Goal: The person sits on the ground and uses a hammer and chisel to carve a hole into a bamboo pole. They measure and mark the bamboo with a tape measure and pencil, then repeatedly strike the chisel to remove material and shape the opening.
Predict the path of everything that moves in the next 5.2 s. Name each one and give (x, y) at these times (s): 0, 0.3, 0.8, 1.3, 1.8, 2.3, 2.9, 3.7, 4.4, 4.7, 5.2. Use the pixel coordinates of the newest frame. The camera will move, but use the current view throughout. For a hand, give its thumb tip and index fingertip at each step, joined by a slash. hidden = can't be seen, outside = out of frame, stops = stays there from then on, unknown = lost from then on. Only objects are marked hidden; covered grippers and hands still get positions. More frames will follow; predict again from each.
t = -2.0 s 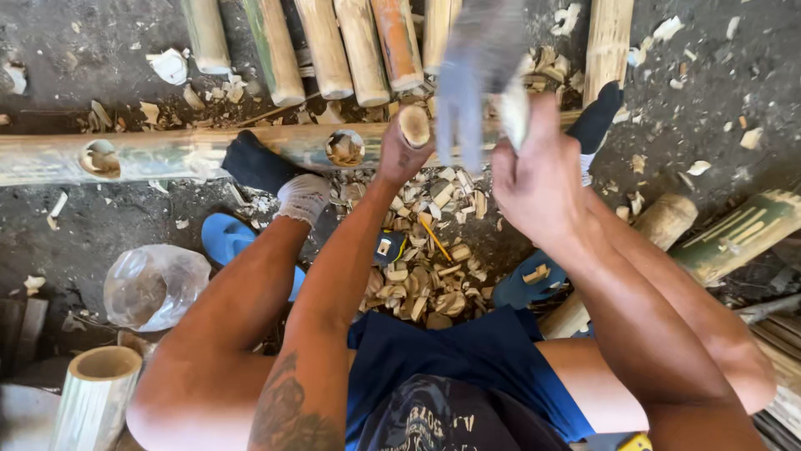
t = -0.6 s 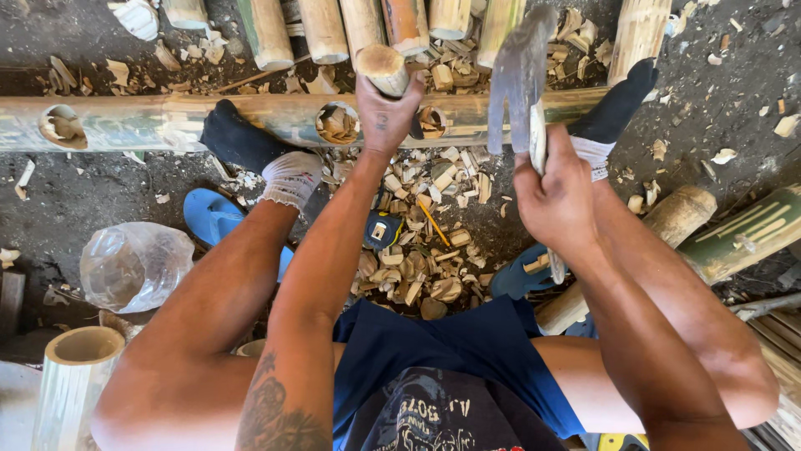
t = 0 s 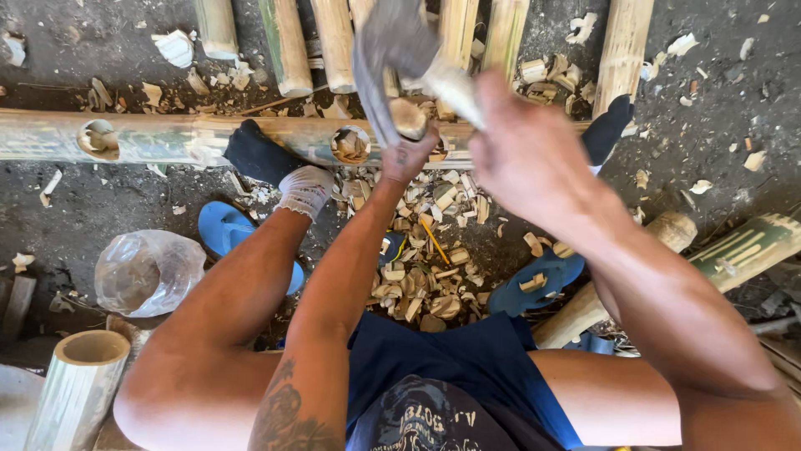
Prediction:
claw hammer with pale handle: (436, 75) (439, 129) (435, 140) (443, 136) (517, 161) (569, 156) (571, 97) (528, 93) (561, 196) (488, 149) (529, 157)
wooden-handled chisel: (411, 124) (419, 138) (411, 151) (413, 140) (425, 131) (451, 86) (457, 107) (445, 131) (448, 140) (437, 133) (427, 113)
left hand: (437, 127)/(408, 104) (450, 137)/(428, 111) (448, 135)/(429, 114) (445, 139)/(432, 118) (449, 155)/(459, 109) (478, 89)/(475, 68) (481, 109)/(473, 80) (479, 139)/(473, 109) (463, 155)/(462, 119) (462, 138)/(451, 108) (448, 96)/(402, 82)
right hand: (496, 137)/(495, 108) (476, 151)/(477, 128) (473, 163)/(474, 139) (486, 165)/(484, 153) (518, 187)/(518, 178) (551, 186)/(553, 182) (569, 154)/(572, 139) (552, 166)/(564, 149) (531, 175)/(549, 158) (503, 193)/(514, 176) (528, 187)/(533, 179)

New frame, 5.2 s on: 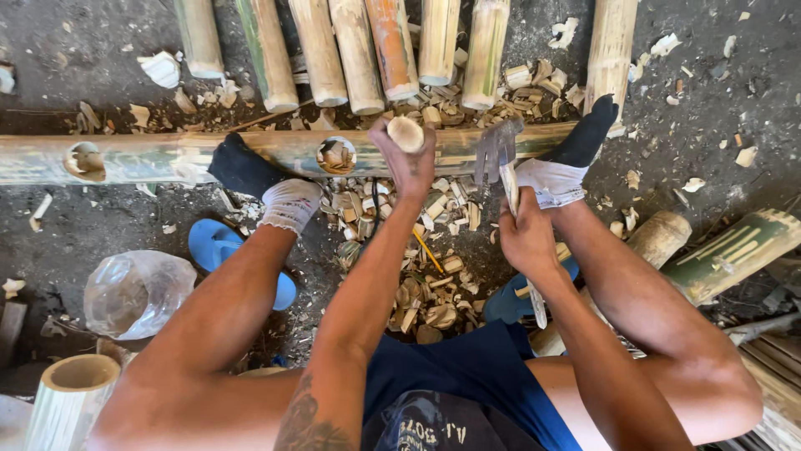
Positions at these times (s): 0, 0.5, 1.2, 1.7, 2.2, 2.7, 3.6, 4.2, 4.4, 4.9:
claw hammer with pale handle: (508, 178) (503, 179) (471, 131) (425, 105) (415, 135) (432, 154) (539, 159) (462, 114) (498, 131) (524, 156)
wooden-handled chisel: (407, 138) (372, 119) (378, 137) (379, 129) (400, 153) (414, 166) (428, 111) (431, 138) (421, 139) (436, 167)
left hand: (427, 121)/(381, 109) (384, 95)/(357, 88) (391, 117)/(370, 110) (409, 117)/(385, 102) (433, 134)/(418, 120) (437, 160)/(413, 139) (457, 114)/(447, 88) (453, 137)/(445, 119) (449, 148)/(440, 128) (455, 182)/(453, 156)
right hand: (509, 207)/(514, 199) (501, 208)/(500, 201) (487, 172)/(489, 158) (468, 152)/(466, 130) (466, 156)/(462, 142) (467, 182)/(470, 165) (531, 190)/(533, 183) (511, 165)/(514, 147) (505, 163)/(515, 141) (520, 191)/(533, 170)

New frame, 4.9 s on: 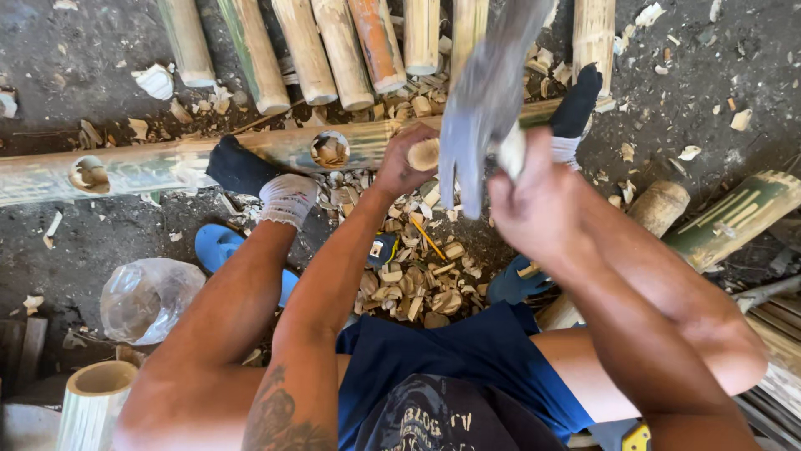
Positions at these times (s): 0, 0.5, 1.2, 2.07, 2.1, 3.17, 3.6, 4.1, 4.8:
claw hammer with pale handle: (498, 132) (492, 154) (441, 205) (447, 214) (447, 214) (453, 166) (469, 103) (414, 149) (430, 100)
wooden-handled chisel: (421, 154) (420, 175) (337, 108) (305, 127) (306, 126) (363, 102) (383, 114) (379, 153) (381, 148)
left hand: (441, 168)/(437, 142) (432, 185)/(435, 156) (344, 83)/(313, 76) (292, 100)/(287, 100) (294, 101)/(288, 100) (388, 91)/(364, 77) (420, 117)/(397, 96) (416, 151)/(396, 127) (398, 138)/(394, 127)
right hand: (499, 168)/(509, 145) (489, 190)/(501, 172) (449, 212)/(448, 194) (402, 154)/(402, 147) (402, 156)/(403, 149) (449, 182)/(447, 165) (474, 146)/(482, 109) (447, 173)/(455, 142) (467, 166)/(475, 141)

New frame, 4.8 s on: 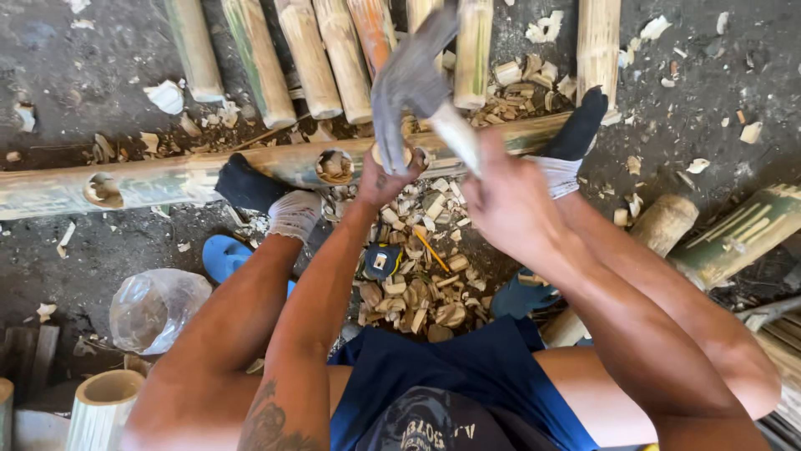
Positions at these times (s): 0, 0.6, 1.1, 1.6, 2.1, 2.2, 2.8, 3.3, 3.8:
claw hammer with pale handle: (442, 115) (460, 165) (441, 202) (471, 234) (501, 225) (508, 235) (462, 207) (475, 171) (496, 207)
wooden-handled chisel: (392, 158) (421, 100) (411, 181) (428, 205) (432, 168) (435, 197) (419, 182) (411, 170) (416, 167)
left hand: (409, 149)/(405, 137) (434, 103)/(425, 90) (419, 167)/(426, 160) (453, 215)/(446, 196) (444, 176)/(451, 155) (440, 227)/(468, 202) (447, 208)/(451, 170) (431, 196)/(433, 145) (431, 190)/(431, 153)
right hand: (479, 182)/(487, 157) (475, 206)/(480, 189) (466, 219)/(471, 205) (475, 243)/(478, 228) (488, 240)/(495, 228) (492, 243)/(501, 233) (478, 233)/(483, 231) (467, 206)/(466, 189) (469, 207)/(469, 197)

